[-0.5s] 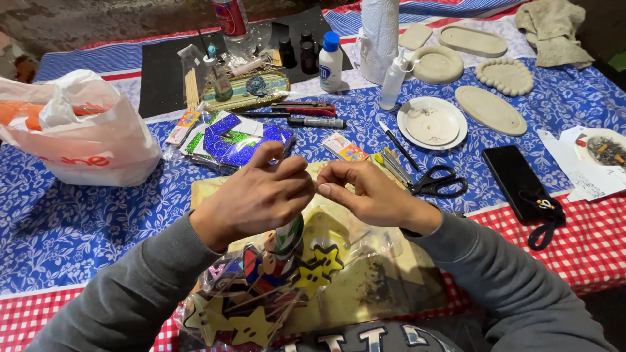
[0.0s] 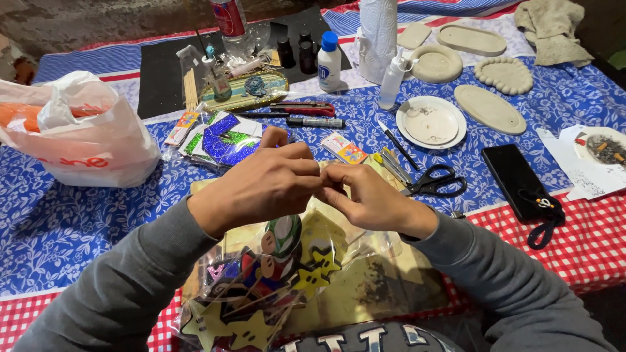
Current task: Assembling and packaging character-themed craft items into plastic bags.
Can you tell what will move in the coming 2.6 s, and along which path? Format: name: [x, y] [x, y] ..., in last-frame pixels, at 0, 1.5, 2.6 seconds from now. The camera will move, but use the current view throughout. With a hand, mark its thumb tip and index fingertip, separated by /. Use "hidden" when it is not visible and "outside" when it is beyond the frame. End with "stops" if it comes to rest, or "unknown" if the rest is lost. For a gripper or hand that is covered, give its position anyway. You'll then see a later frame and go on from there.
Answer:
left hand: [304, 195]/[302, 194] [309, 185]/[307, 174] [305, 186]/[306, 180]
right hand: [319, 196]/[322, 194] [318, 193]/[318, 177] [319, 186]/[318, 181]

